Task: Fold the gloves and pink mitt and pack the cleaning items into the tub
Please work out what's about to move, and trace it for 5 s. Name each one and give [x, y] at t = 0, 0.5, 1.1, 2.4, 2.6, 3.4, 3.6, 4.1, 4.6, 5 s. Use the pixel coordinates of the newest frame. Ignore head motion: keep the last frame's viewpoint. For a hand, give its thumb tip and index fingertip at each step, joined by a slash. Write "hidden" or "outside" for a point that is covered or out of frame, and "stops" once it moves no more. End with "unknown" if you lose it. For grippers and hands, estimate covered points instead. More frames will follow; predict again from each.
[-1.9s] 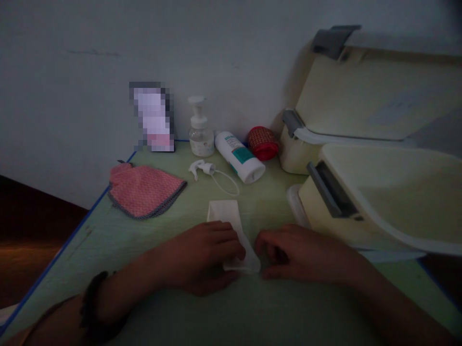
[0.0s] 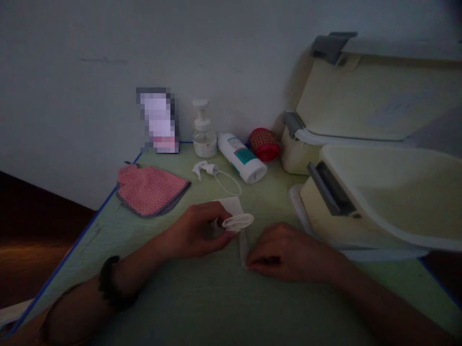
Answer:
white rubber gloves: [235, 221] [237, 228] [239, 235] [236, 229] [237, 227] [239, 227] [240, 229] [239, 245] [236, 237] [240, 232]
left hand: [232, 234]/[231, 230] [231, 239]/[232, 237] [232, 259]/[238, 262] [230, 209]/[225, 195] [231, 214]/[229, 204] [233, 224]/[229, 212] [234, 224]/[235, 216] [228, 238]/[241, 231] [223, 220]/[229, 216] [223, 214]/[228, 213]
right hand: [254, 271]/[248, 273] [262, 270]/[253, 269] [261, 247]/[258, 253] [240, 219]/[241, 218] [241, 221]/[243, 217] [242, 216]/[248, 215] [243, 218]/[246, 215] [253, 234]/[247, 238] [255, 234]/[246, 234] [256, 228]/[251, 227]

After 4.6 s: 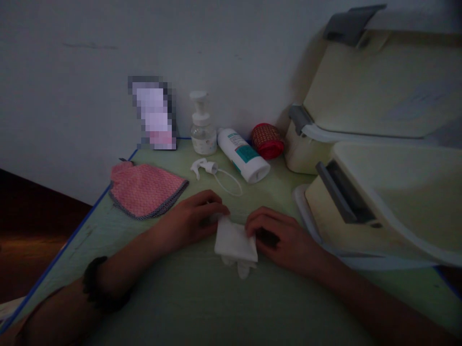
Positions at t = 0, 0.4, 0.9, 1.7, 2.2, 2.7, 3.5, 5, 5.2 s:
white rubber gloves: [236, 242] [240, 236] [237, 238] [239, 237] [239, 233] [237, 236] [237, 242] [236, 246] [235, 248]
left hand: [222, 223]/[229, 218] [223, 216]/[227, 215] [223, 222]/[229, 218] [224, 218]/[226, 214] [226, 218]/[231, 209] [224, 223]/[228, 215] [225, 230]/[232, 229] [229, 241]/[227, 225] [230, 239]/[226, 229]
right hand: [256, 239]/[247, 239] [257, 232]/[252, 232] [258, 232]/[249, 234] [259, 232]/[251, 235] [259, 231]/[252, 231] [260, 232]/[252, 232] [258, 238]/[247, 237] [244, 241]/[245, 232] [244, 242]/[244, 237]

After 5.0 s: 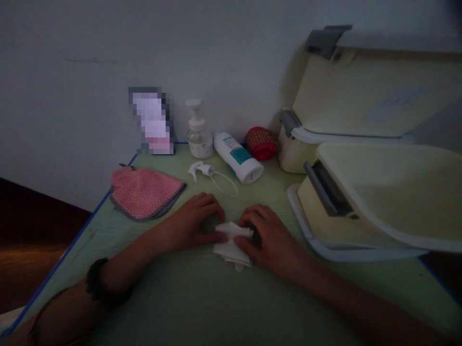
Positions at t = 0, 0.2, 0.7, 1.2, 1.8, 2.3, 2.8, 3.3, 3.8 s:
white rubber gloves: [232, 243] [231, 245] [238, 235] [236, 234] [237, 226] [238, 228] [271, 220] outside outside
cream plastic tub: [387, 199] [387, 199] [387, 199] [387, 199] [387, 199] [387, 199] [387, 199] [387, 199] [350, 203]
left hand: [226, 239]/[224, 225] [226, 237]/[223, 228] [231, 232]/[228, 226] [232, 229]/[232, 233] [231, 220]/[225, 212] [229, 217]/[225, 209] [257, 201]/[246, 200] [340, 123]/[315, 157] [327, 172]/[309, 160]
right hand: [240, 239]/[241, 230] [240, 239]/[240, 234] [238, 226]/[239, 216] [236, 225]/[232, 215] [238, 218]/[230, 216] [239, 218]/[230, 213] [287, 208]/[264, 197] unknown

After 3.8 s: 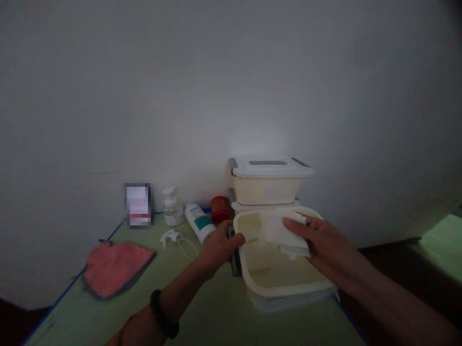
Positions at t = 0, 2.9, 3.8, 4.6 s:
white rubber gloves: [283, 232] hidden [204, 279] [208, 279]
cream plastic tub: [282, 255] [214, 310] [206, 310] [197, 296]
left hand: [241, 238]/[238, 228] [171, 248]/[179, 245] [170, 247]/[178, 246] [173, 236]/[174, 244]

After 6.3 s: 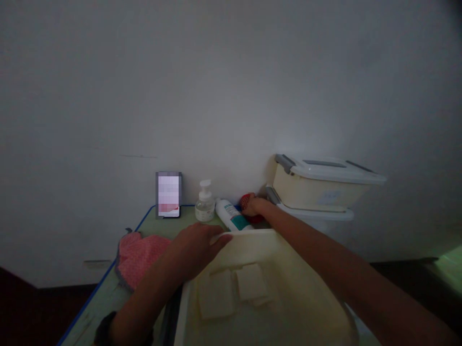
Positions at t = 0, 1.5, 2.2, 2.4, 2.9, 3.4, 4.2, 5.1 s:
cream plastic tub: [260, 298] [260, 298] [260, 298] [260, 298] [260, 298] [260, 298] [260, 298] [258, 328]
red canister with gold pattern: hidden [275, 243] [272, 236] [277, 239] [266, 238] [254, 227] [264, 286] [250, 333]
left hand: [230, 234]/[224, 246] [268, 293]/[249, 200] [262, 267]/[247, 193] [269, 297]/[258, 200] [254, 273]/[251, 211] [248, 253]/[239, 206] [227, 264]/[225, 221] [214, 243]/[211, 241]

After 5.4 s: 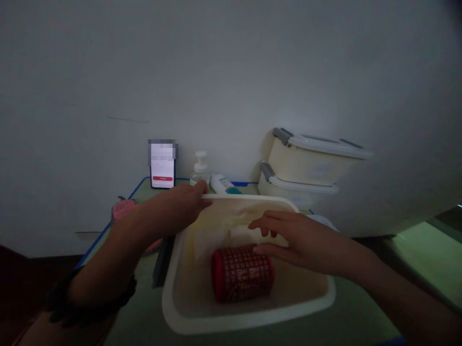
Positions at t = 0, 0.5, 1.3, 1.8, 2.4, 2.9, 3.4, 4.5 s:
cream plastic tub: [245, 264] [235, 267] [246, 253] [248, 253] stops
white tub lid with grey handle: [323, 222] [323, 222] [329, 251] [323, 250] [366, 235] [271, 198] [269, 161] [256, 241]
left hand: [211, 201]/[205, 204] [202, 207]/[195, 212] [211, 202]/[229, 193] unknown
right hand: [258, 256]/[247, 236] [264, 234]/[259, 240] [323, 241]/[306, 238] [318, 242]/[304, 238] [353, 222]/[341, 216] [268, 188]/[251, 178] [288, 172]/[268, 179] [274, 193]/[264, 192]

